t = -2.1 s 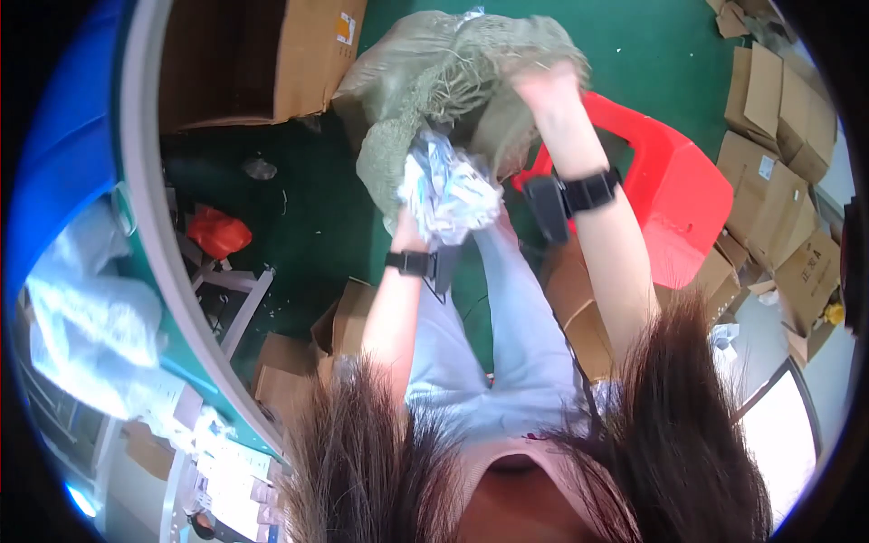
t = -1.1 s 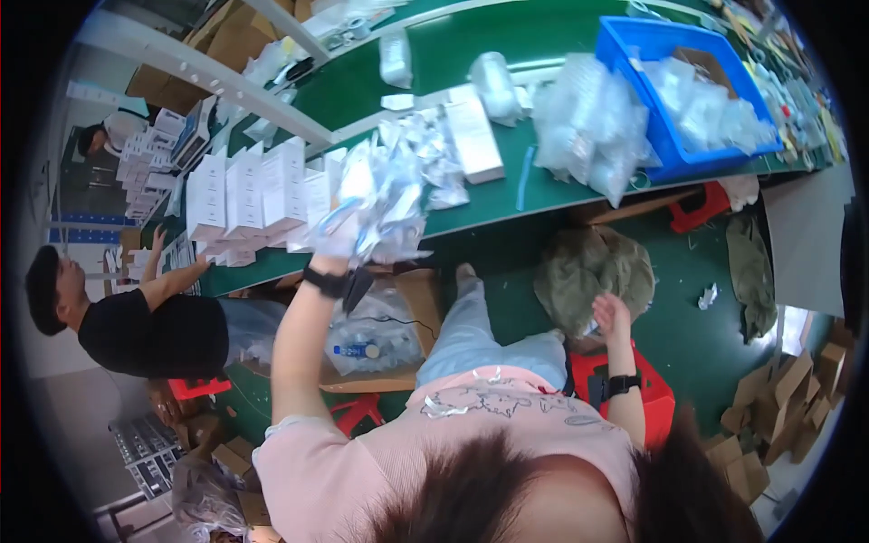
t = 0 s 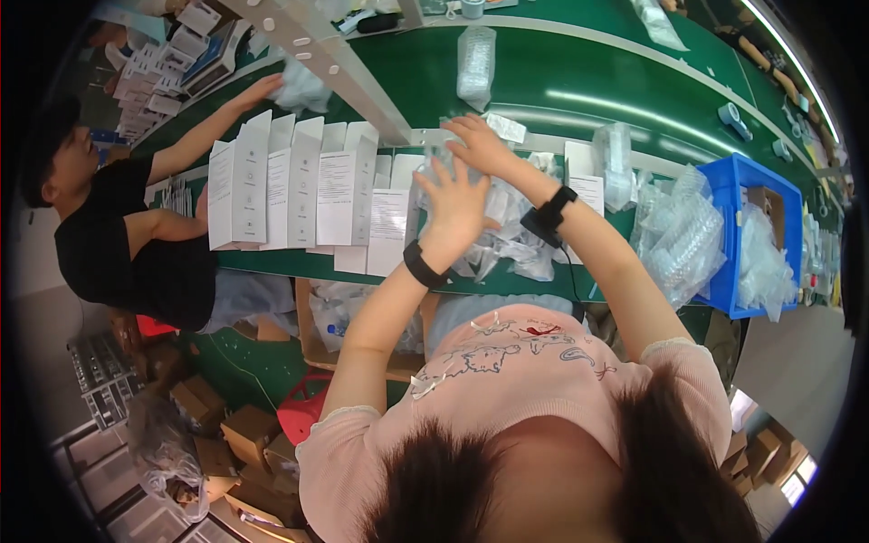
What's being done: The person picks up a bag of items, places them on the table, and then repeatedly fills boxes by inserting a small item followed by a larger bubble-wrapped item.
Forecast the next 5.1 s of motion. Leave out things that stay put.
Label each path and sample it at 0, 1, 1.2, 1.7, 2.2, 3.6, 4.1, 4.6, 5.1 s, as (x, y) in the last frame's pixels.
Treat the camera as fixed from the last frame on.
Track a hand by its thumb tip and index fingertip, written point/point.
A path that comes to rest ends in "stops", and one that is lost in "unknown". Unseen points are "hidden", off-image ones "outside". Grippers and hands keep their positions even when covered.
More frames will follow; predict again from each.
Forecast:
bunch of small plastic packets: (468, 204) (512, 239) (562, 220) stops
white product box: (391, 224) (391, 224) (394, 231) (451, 213) stops
white product box: (345, 190) (338, 199) (334, 220) (397, 219) hidden (409, 213) stops
bunch of bubble-wrapped fans: hidden (444, 60) (444, 60) (444, 60) (446, 52) (381, 67) (575, 51) (764, 243) (753, 250)
left hand: (485, 223)/(480, 171) (351, 221)/(323, 182) (349, 236)/(304, 198) (418, 246)/(384, 203) (454, 77)/(430, 58) (378, 29)/(378, 37) (581, 6)/(579, 22) (779, 230)/(775, 225) (671, 79)/(679, 73)
right hand: (449, 149)/(442, 123) (522, 222)/(501, 199) (400, 209)/(392, 172) (474, 179)/(449, 142) (431, 49)/(464, 33) (387, 62)/(401, 59) (597, 58)/(605, 52) (754, 252)/(747, 242) (771, 262)/(779, 264)

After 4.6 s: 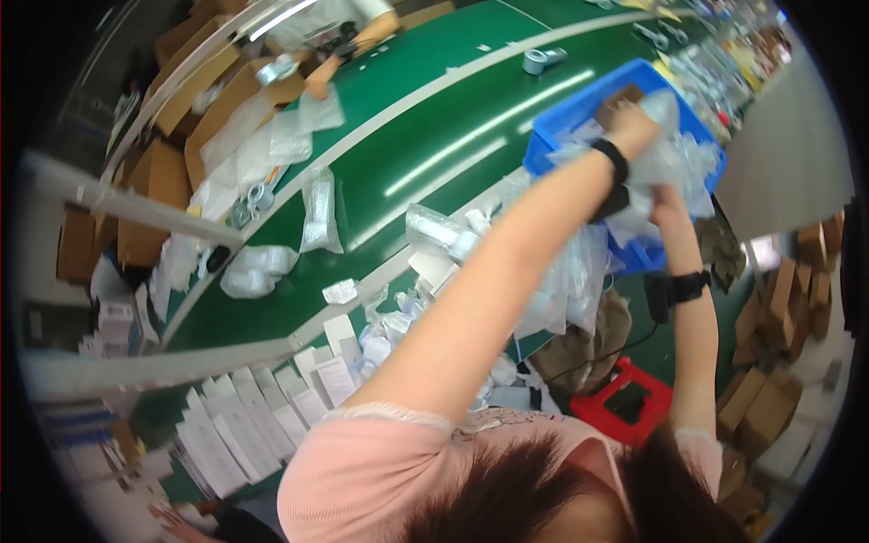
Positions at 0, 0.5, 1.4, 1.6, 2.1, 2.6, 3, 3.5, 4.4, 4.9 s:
white product box: (339, 373) (339, 373) (339, 373) (339, 373) (339, 373) (339, 373) (339, 373) (352, 389) (285, 348) (288, 331)
pair of bubble-wrapped fans: (258, 270) (258, 270) (261, 286) (258, 275) (360, 171) (620, 145) hidden hidden hidden hidden
bubble-wrapped fan: (319, 210) (319, 210) (309, 234) (290, 226) (659, 184) (672, 190) (673, 202) hidden hidden hidden
bubble-wrapped fan: hidden (347, 77) (347, 77) (347, 77) (347, 77) (347, 77) (347, 77) (347, 77) (374, 190) (366, 204)
left hand: (653, 125)/(648, 123) (397, 139)/(398, 125) (247, 271)/(231, 293) (250, 264)/(248, 276) (317, 138)/(342, 130) (633, 148)/(620, 126) (477, 351)/(472, 326) (350, 376)/(324, 353) (323, 369)/(280, 344) (331, 346)/(289, 335)
right hand: (651, 167)/(638, 164) (676, 155)/(686, 146) (288, 245)/(295, 236) (272, 230)/(275, 224) (651, 188)/(685, 141) (682, 194)/(689, 166) (695, 199)/(703, 181) (351, 356)/(340, 341) (349, 194)/(347, 161) (326, 194)/(343, 165)

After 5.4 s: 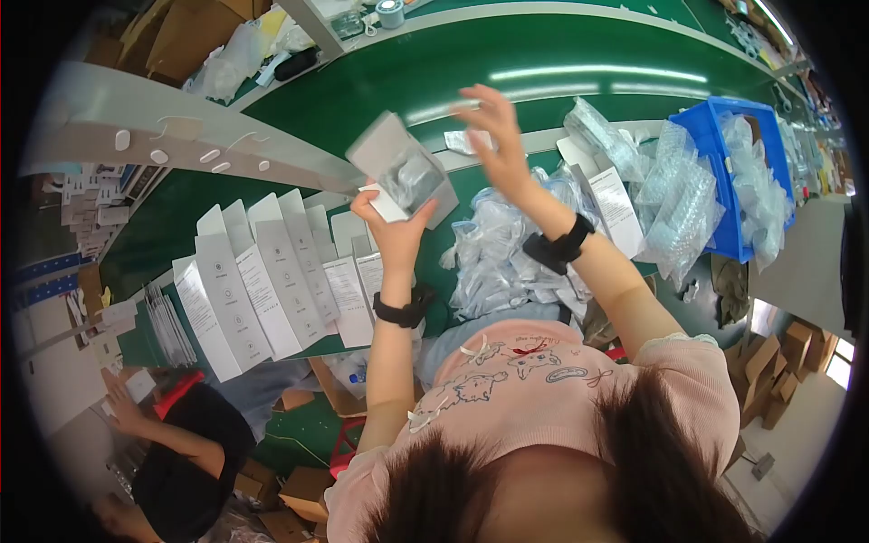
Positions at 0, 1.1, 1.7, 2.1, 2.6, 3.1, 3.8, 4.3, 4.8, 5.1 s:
white product box: (405, 174) (408, 197) (446, 65) (296, 91) stops
white product box: (372, 276) (372, 276) (372, 276) (414, 271) (435, 149) (422, 173) (419, 210) stops
bubble-wrapped fan: (410, 178) (417, 209) (443, 61) (483, 16) (483, 16) hidden hidden hidden hidden hidden
bubble-wrapped fan: (607, 138) (607, 138) (607, 138) (606, 130) (605, 119) (458, 120) (424, 208) (426, 205) (428, 200) (427, 195)
empty clear plastic bag: (509, 159) (509, 159) (509, 159) (509, 159) (509, 159) (506, 165) (500, 175) (502, 130) (408, 143) (408, 143)
small cable packet: hidden hidden hidden hidden hidden hidden hidden hidden (490, 201) (491, 178)
left hand: (439, 199)/(378, 187) (394, 190)/(386, 192) (405, 281)/(378, 249) (407, 279)/(380, 251) (441, 192)/(405, 153) (460, 194)/(402, 183) (436, 230)/(419, 210) (429, 230)/(417, 220) (427, 223)/(418, 217) (415, 208)/(407, 210)
right hand: (455, 143)/(448, 116) (449, 220)/(433, 213) (443, 107)/(463, 31) (522, 59)/(540, 18) (595, 113)/(603, 74) (452, 112)/(512, 74) (507, 177)/(501, 165) (507, 133)/(508, 118) (497, 202)/(486, 188) (503, 175)/(496, 163)

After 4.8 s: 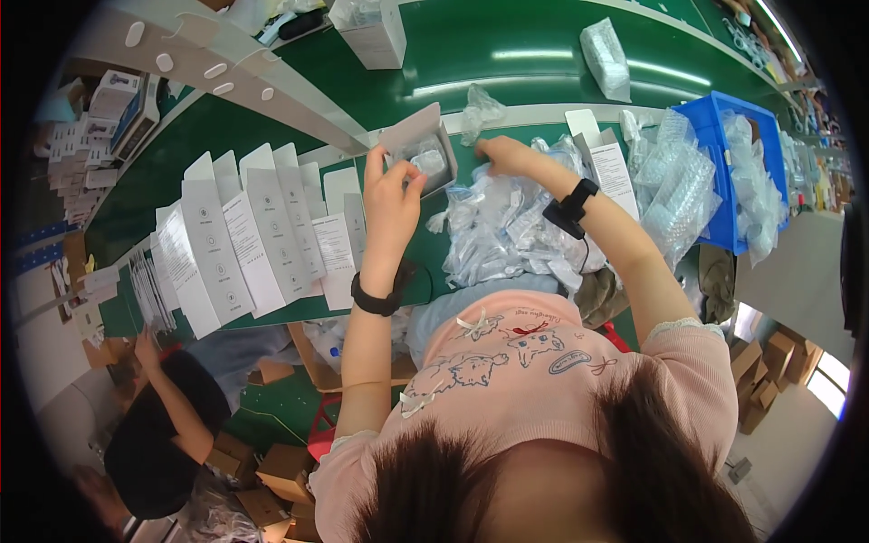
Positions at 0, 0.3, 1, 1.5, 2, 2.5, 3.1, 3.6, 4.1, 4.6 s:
white product box: (420, 153) (419, 156) (409, 156) (447, 20) outside stops
white product box: (337, 252) (337, 252) (337, 252) (344, 247) (378, 220) (398, 215) (410, 151) (403, 138) stops
bubble-wrapped fan: (424, 160) (423, 155) (437, 74) (446, 26) (440, 3) hidden hidden hidden hidden hidden
bubble-wrapped fan: (606, 60) (606, 60) (606, 60) (606, 60) (539, 64) (519, 55) (436, 101) (406, 145) (410, 146) hidden
small cable packet: (485, 171) (488, 144) (422, 168) hidden hidden hidden hidden hidden hidden hidden
small cable packet: hidden hidden hidden hidden hidden hidden hidden (568, 159) (499, 118) (400, 144)
left hand: (423, 181)/(414, 174) (411, 164)/(403, 165) (396, 167)/(387, 157) (377, 263)/(355, 223) (397, 254)/(365, 209) (409, 212)/(381, 168) (438, 178)/(387, 159) (417, 173)/(376, 145) (413, 161)/(403, 154) (393, 145)/(386, 139)
right hand: (492, 172)/(481, 158) (501, 141)/(494, 129) (446, 203)/(420, 173) (443, 55)/outside (505, 40)/outside (518, 30)/(523, 2) (444, 96)/(467, 59) (567, 154)/(566, 141) (541, 97)/(527, 88) (437, 151)/(412, 155)

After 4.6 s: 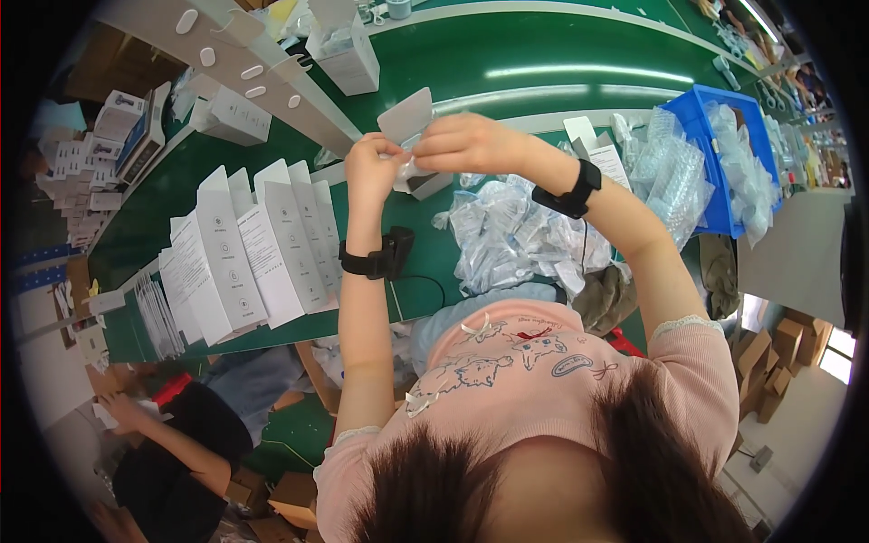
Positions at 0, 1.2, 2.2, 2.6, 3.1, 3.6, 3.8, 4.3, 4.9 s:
white product box: (415, 147) (525, 9) (403, 44) stops
white product box: (326, 238) (393, 238) (427, 160) (414, 167) (400, 213) (404, 205) (403, 204) (398, 201) (381, 182)
bubble-wrapped fan: hidden hidden (658, 168) (460, 115) (402, 221) (409, 216) (407, 211) (402, 200) (396, 185)
small cable packet: hidden (478, 164) (478, 164) (477, 164) (476, 163) (459, 183) (417, 212) (409, 211) hidden
left hand: (402, 158)/(396, 153) (417, 294)/(387, 240) (437, 200)/(405, 150) (448, 196)/(396, 168) (434, 238)/(379, 224) (396, 217)/(389, 220) (395, 211)/(388, 212) (395, 209)/(387, 212) (332, 282)/(300, 243)
right hand: (448, 158)/(425, 161) (485, 40)/outside (693, 143)/(702, 131) (475, 89)/(494, 73) (473, 154)/(475, 127) (473, 173)/(467, 158) (439, 206)/(416, 203) (437, 225)/(416, 217) (415, 221)/(399, 130)

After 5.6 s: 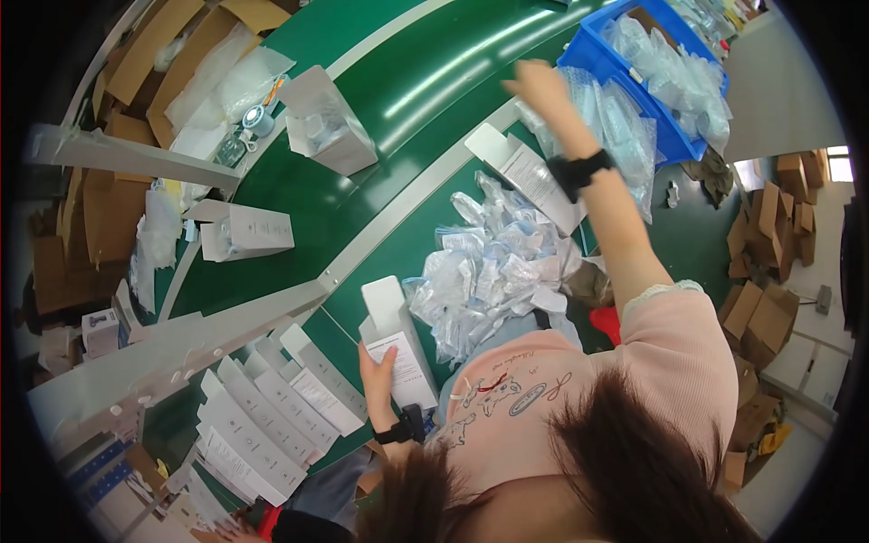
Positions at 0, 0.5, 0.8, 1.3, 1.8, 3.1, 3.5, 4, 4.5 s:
white product box: (398, 356) (371, 267) (361, 265) (359, 279) (371, 299) (348, 268) (336, 105) (315, 134) (315, 134)
white product box: (323, 387) (323, 387) (323, 387) (323, 387) (323, 387) (332, 371) (391, 358) (359, 321) (368, 286)
bubble-wrapped fan: hidden (559, 111) (411, 182) (364, 290) (376, 317) hidden hidden hidden hidden
bubble-wrapped fan: hidden hidden hidden (602, 132) (602, 132) (602, 132) (602, 132) (600, 132) (501, 177)
small cable packet: hidden hidden hidden hidden (426, 227) (352, 265) hidden hidden hidden
left hand: (397, 348)/(369, 331) (397, 297)/(352, 273) (396, 288)/(339, 283) (400, 303)/(345, 319) (377, 335)/(360, 336) (357, 381)/(315, 373) (386, 358)/(338, 346) (377, 338)/(321, 322) (406, 303)/(347, 308)
right hand: (505, 85)/(521, 77) (560, 99)/(563, 50) (425, 150)/(458, 90) (407, 270)/(389, 244) (429, 229)/(416, 204) (384, 309)/(361, 288) (337, 130)/(329, 107) (596, 113)/(607, 100) (518, 139)/(555, 58)

